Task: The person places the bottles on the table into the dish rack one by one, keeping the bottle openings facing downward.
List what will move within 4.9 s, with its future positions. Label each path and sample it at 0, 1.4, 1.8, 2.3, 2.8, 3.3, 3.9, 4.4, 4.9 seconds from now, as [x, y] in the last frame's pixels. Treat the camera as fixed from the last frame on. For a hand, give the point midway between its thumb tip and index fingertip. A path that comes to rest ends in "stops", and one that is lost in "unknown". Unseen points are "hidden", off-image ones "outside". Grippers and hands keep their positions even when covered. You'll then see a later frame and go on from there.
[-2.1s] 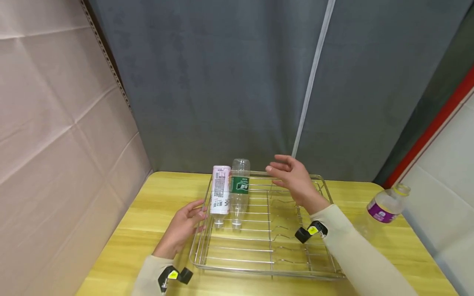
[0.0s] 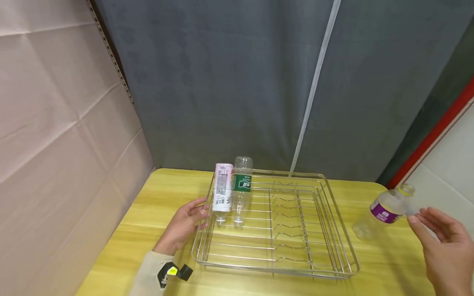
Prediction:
clear bottle with purple label: [381, 215] [381, 214] [380, 214] [381, 212] [375, 207] [354, 201] [314, 206] [286, 223] [278, 230]
left hand: [204, 206] [204, 207] [204, 207] [204, 206] [199, 201] [202, 198] [225, 203] [249, 205] [263, 221]
right hand: [421, 215] [383, 215] [382, 215] [386, 211] [380, 201] [352, 200] [314, 209] [291, 227] [282, 235]

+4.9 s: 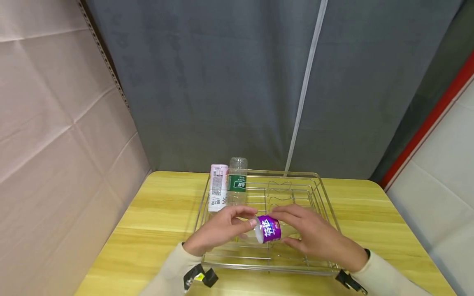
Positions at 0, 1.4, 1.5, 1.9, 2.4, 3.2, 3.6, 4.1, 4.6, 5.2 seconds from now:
clear bottle with purple label: [272, 228] [260, 200] [257, 199] [261, 202] [270, 209] [272, 211] [271, 203] [270, 188] [265, 185] [260, 187]
left hand: [257, 219] [239, 208] [238, 207] [240, 213] [251, 221] [254, 224] [250, 220] [232, 209] [213, 203] [194, 203]
right hand: [276, 233] [291, 207] [292, 204] [297, 193] [293, 195] [289, 193] [289, 186] [286, 170] [275, 167] [266, 169]

